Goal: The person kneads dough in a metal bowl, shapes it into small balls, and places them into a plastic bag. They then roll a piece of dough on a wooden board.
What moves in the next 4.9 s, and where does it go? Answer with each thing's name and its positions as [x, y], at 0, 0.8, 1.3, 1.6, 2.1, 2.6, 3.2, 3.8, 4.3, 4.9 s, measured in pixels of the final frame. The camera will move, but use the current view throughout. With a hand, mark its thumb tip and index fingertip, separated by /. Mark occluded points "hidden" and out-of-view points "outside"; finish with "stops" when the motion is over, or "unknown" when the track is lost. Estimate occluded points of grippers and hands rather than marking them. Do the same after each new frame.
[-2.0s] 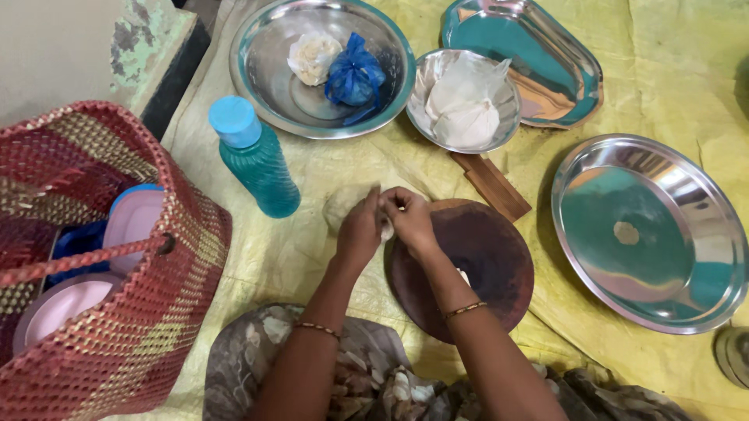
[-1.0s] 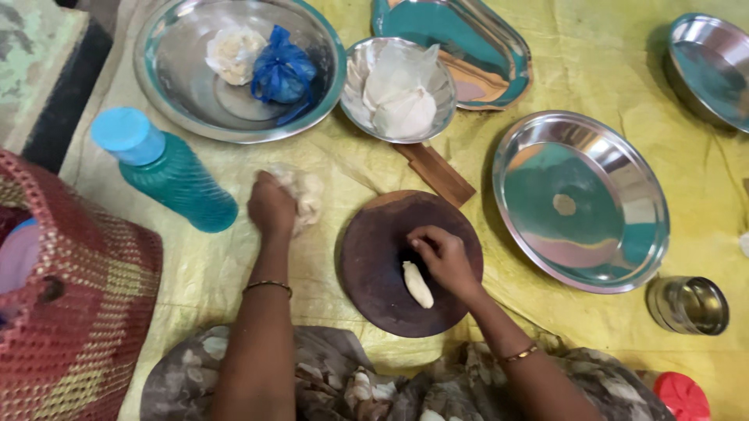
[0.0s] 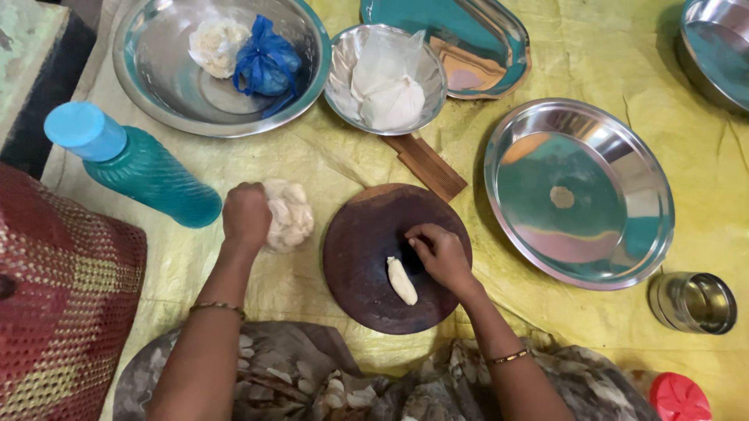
clear plastic bag of dough: [286, 214] [248, 96] [245, 103] stops
piece of dough: [401, 281] [401, 281] [401, 281] [401, 278] [392, 267] [392, 240] [422, 256] [398, 299] [378, 241] [396, 256]
left hand: [258, 196]/[261, 192] [258, 108]/[259, 103] [325, 185]/[311, 160] [353, 262]/[336, 231] [337, 241]/[332, 252] [338, 239]/[329, 253] [340, 241]/[329, 254] [334, 239]/[335, 252] [335, 243]/[331, 255] [422, 209]/[395, 180]
right hand: [412, 242]/[410, 235] [409, 239]/[406, 233] [405, 249]/[409, 239] [402, 289]/[400, 261] [383, 269]/[398, 240] [388, 216]/[410, 184] [365, 219]/[384, 186] [345, 325]/[366, 281] [363, 217]/[373, 173] [415, 202]/[439, 183]

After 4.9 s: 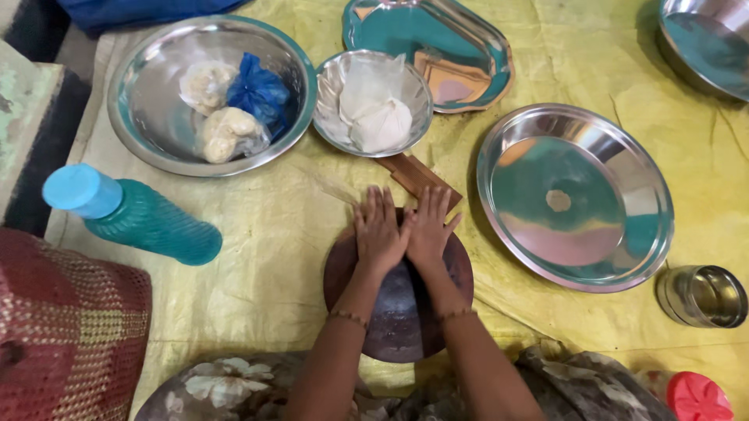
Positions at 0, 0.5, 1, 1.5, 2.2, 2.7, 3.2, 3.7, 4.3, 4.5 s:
piece of dough: [390, 265] [405, 275] [405, 281] [404, 288] [393, 246] [393, 308] [383, 237] [394, 242] [407, 248] [403, 279]
left hand: [411, 216]/[383, 191] [417, 326]/[398, 275] [407, 207]/[374, 182] [416, 342]/[395, 287] [344, 270]/[336, 278] [344, 267]/[336, 274] [344, 267]/[336, 272] [419, 290]/[398, 243] [410, 223]/[384, 190] [408, 298]/[390, 253]
right hand: [405, 210]/[427, 188] [406, 320]/[410, 275] [406, 202]/[428, 176] [409, 332]/[416, 283] [382, 209]/[397, 175] [361, 360]/[379, 308] [381, 207]/[395, 174] [413, 264]/[432, 238] [406, 218]/[420, 185] [409, 290]/[412, 250]

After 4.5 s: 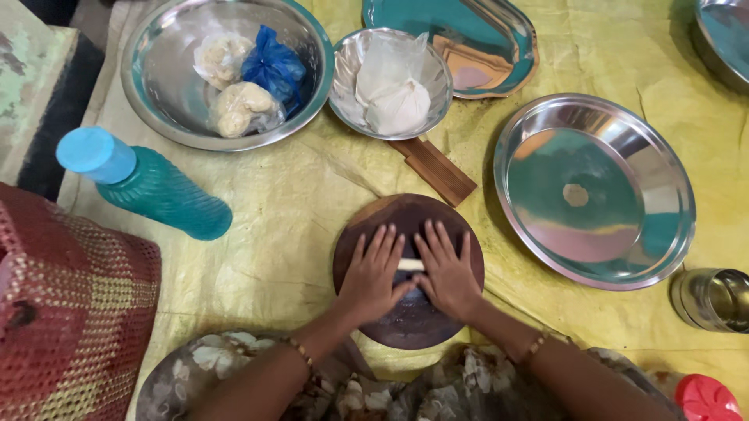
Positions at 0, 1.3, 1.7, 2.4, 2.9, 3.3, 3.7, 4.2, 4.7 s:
piece of dough: [410, 264] [415, 281] [415, 274] [413, 253] [405, 278] [412, 233] [411, 243] [415, 278] [412, 226]
left hand: [414, 284]/[398, 237] [422, 327]/[405, 271] [431, 292]/[397, 252] [427, 277]/[417, 225] [409, 312]/[388, 267] [347, 232]/[328, 212] [349, 223]/[337, 209] [431, 304]/[415, 258] [412, 178]/[371, 152]
right hand: [414, 276]/[420, 236] [417, 309]/[430, 265] [416, 278]/[442, 247] [418, 239]/[432, 205] [405, 288]/[428, 248] [386, 201]/[400, 170] [385, 221]/[405, 189] [417, 284]/[436, 254] [434, 183]/[455, 154]

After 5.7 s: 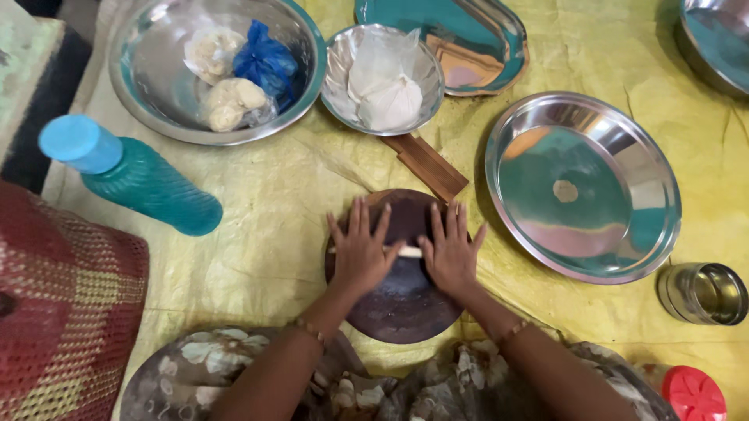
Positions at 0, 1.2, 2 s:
piece of dough: [407, 251] [403, 280] [396, 278]
left hand: [405, 241]/[387, 204] [354, 289]/[350, 267] [353, 247]/[353, 236]
right hand: [421, 237]/[437, 205] [454, 291]/[452, 269] [432, 287]/[432, 277]

